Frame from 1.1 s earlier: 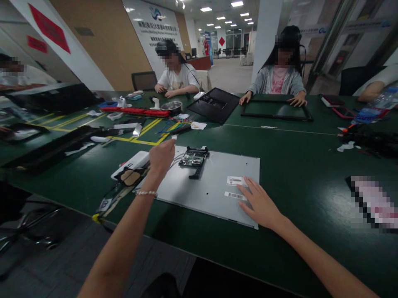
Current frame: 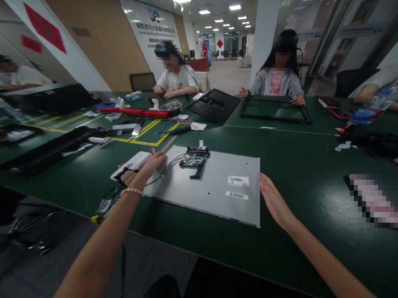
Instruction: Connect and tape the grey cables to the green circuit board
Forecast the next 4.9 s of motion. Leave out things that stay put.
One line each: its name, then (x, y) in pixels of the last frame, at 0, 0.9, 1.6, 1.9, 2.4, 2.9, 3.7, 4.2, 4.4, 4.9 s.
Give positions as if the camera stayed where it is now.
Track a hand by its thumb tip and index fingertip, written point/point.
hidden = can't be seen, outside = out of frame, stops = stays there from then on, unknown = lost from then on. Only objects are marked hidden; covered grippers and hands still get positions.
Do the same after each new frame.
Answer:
grey metal display panel: (206, 184) (224, 197) (256, 212) (270, 215) (282, 220) stops
green circuit board in black bracket: (194, 159) (205, 169) (233, 180) (243, 183) (251, 186) (254, 186) (278, 208) stops
grey cable bundle: (169, 166) (177, 179) (206, 188) (214, 189) (223, 189) (221, 203) (249, 213) stops
left hand: (120, 158)/(121, 158) (126, 164)/(127, 161) (146, 172)/(145, 167) (155, 174)/(153, 168) (169, 179)/(160, 161) (184, 192)/(189, 161) (190, 206)/(193, 171) (182, 207)/(183, 177) (182, 207)/(184, 178) (157, 159)/(161, 151)
right hand: (209, 184)/(207, 173) (237, 193)/(229, 179) (281, 211)/(274, 195) (294, 209)/(285, 196) (248, 199)/(249, 176) (204, 193)/(201, 161) (233, 198)/(232, 176) (240, 205)/(238, 183) (232, 207)/(234, 176) (227, 211)/(227, 178)

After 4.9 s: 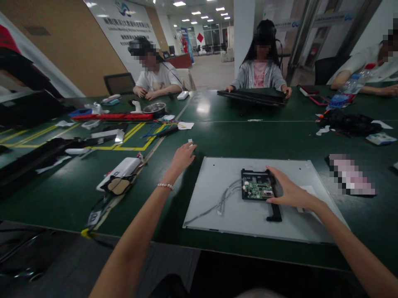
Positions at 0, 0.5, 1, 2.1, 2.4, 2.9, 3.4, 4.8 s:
grey cable bundle: (226, 194) (226, 194) (226, 194) (226, 194) (226, 194) (226, 194) (226, 194) (235, 196)
long white tape strip: (190, 142) (191, 144) (218, 169) (221, 174) (219, 175) (219, 175) (219, 175) (227, 193)
short white tape piece: (193, 146) (193, 146) (225, 172) (231, 178) (250, 171) (262, 171) stops
left hand: (147, 158)/(150, 150) (145, 151)/(149, 152) (171, 179)/(174, 179) (167, 185)/(169, 186) (182, 189)/(181, 181) (199, 198)/(199, 182) (197, 197)/(198, 180) (176, 190)/(180, 179)
right hand: (217, 199)/(215, 168) (216, 193)/(216, 168) (202, 182)/(197, 166) (180, 180)/(180, 183) (197, 171)/(194, 171) (212, 173)/(208, 173) (212, 173)/(208, 174) (188, 189)/(179, 180)

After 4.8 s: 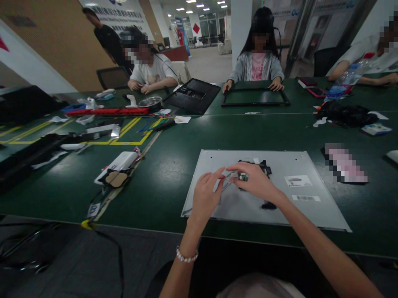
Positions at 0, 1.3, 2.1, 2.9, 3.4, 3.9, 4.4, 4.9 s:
grey metal display panel: (259, 188) (259, 188) (259, 188) (257, 185) (226, 183) (215, 179) (201, 174) (196, 170)
green circuit board in black bracket: (256, 174) (256, 174) (256, 174) (256, 174) (222, 171) (212, 168) (196, 165) (189, 160)
grey cable bundle: (226, 181) (227, 177) (227, 177) (227, 177) (194, 177) (184, 174) (168, 170) (164, 167)
long white tape strip: (220, 180) (220, 181) (221, 182) (221, 182) (195, 180) (185, 175) (170, 169) (167, 166)
short white tape piece: (256, 161) (256, 161) (256, 161) (256, 161) (228, 156) (220, 154) (205, 150) (201, 148)
left hand: (171, 180)/(175, 169) (173, 191)/(174, 180) (181, 195)/(179, 183) (159, 196)/(157, 184) (167, 200)/(167, 188) (165, 200)/(165, 188) (164, 200)/(163, 189) (152, 187)/(149, 174)
right hand: (183, 178)/(174, 170) (175, 219)/(176, 192) (274, 193)/(268, 179) unknown

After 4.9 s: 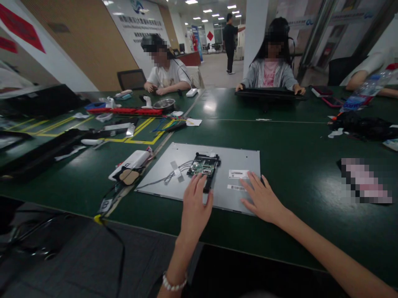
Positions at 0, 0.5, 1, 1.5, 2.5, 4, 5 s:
grey metal display panel: (206, 177) (205, 174) (204, 174) (204, 174) (204, 174) (204, 176) (218, 183)
green circuit board in black bracket: (203, 167) (200, 158) (194, 153) (194, 152) (192, 152) (192, 152) (202, 158)
grey cable bundle: (175, 171) (173, 164) (169, 160) (169, 159) (169, 159) (169, 159) (178, 168)
long white tape strip: (177, 171) (174, 164) (195, 140) stops
short white tape piece: (213, 155) (207, 148) (204, 146) (202, 143) stops
left hand: (162, 191)/(160, 177) (158, 171)/(159, 163) (155, 162)/(154, 155) (151, 152)/(151, 146) (123, 151)/(121, 145) (119, 150)/(120, 151) (122, 154)/(124, 155)

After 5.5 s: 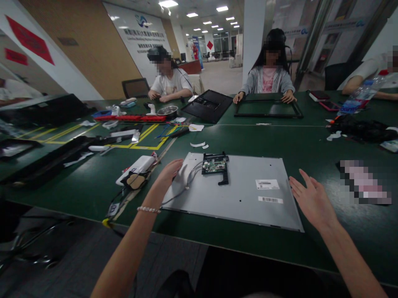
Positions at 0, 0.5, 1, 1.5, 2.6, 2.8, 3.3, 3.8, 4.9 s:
grey metal display panel: (233, 189) (246, 194) (250, 195) (262, 196) (269, 194) stops
green circuit board in black bracket: (214, 166) (225, 168) (228, 169) (237, 171) (244, 170) (249, 173) (264, 184) (264, 187) (266, 188)
grey cable bundle: (191, 174) (203, 176) (205, 177) (215, 180) (219, 191) (222, 192) (228, 205) (233, 194) (233, 194)
left hand: (135, 164)/(137, 163) (144, 168)/(146, 166) (148, 169)/(150, 166) (159, 173)/(161, 169) (188, 180)/(188, 154) (193, 183)/(192, 156) (206, 195)/(208, 164) (173, 157)/(172, 146) (160, 149)/(160, 152)
right hand: (254, 178)/(246, 171) (266, 187)/(264, 177) (275, 186)/(270, 176) (291, 191)/(288, 179) (263, 195)/(270, 179) (264, 195)/(270, 179) (235, 200)/(233, 173) (226, 198)/(221, 172) (224, 197)/(220, 173)

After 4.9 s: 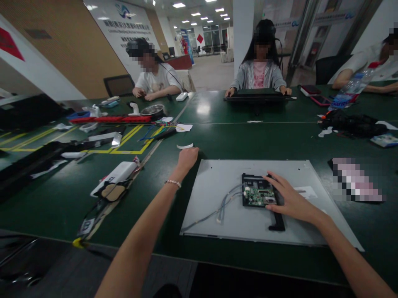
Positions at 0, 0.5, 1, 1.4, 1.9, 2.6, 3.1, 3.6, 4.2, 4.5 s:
long white tape strip: (185, 147) (185, 147) (191, 145) (199, 157) (210, 176) (210, 188) (207, 184) stops
short white tape piece: (197, 149) (229, 169) (227, 169) (227, 169) (227, 169) (226, 168) (263, 173) (260, 175) stops
left hand: (148, 153)/(149, 155) (174, 176)/(179, 172) (148, 150)/(144, 150) (144, 146)/(141, 149) (160, 180)/(160, 184) (161, 190)/(162, 192) (201, 210)/(202, 195) (208, 212)/(210, 197) stops
right hand: (216, 205)/(211, 178) (217, 205)/(212, 179) (216, 205)/(212, 179) (216, 204)/(212, 179) (207, 184)/(199, 172) (180, 170)/(178, 172) (214, 173)/(210, 174) (213, 179)/(208, 179) stops

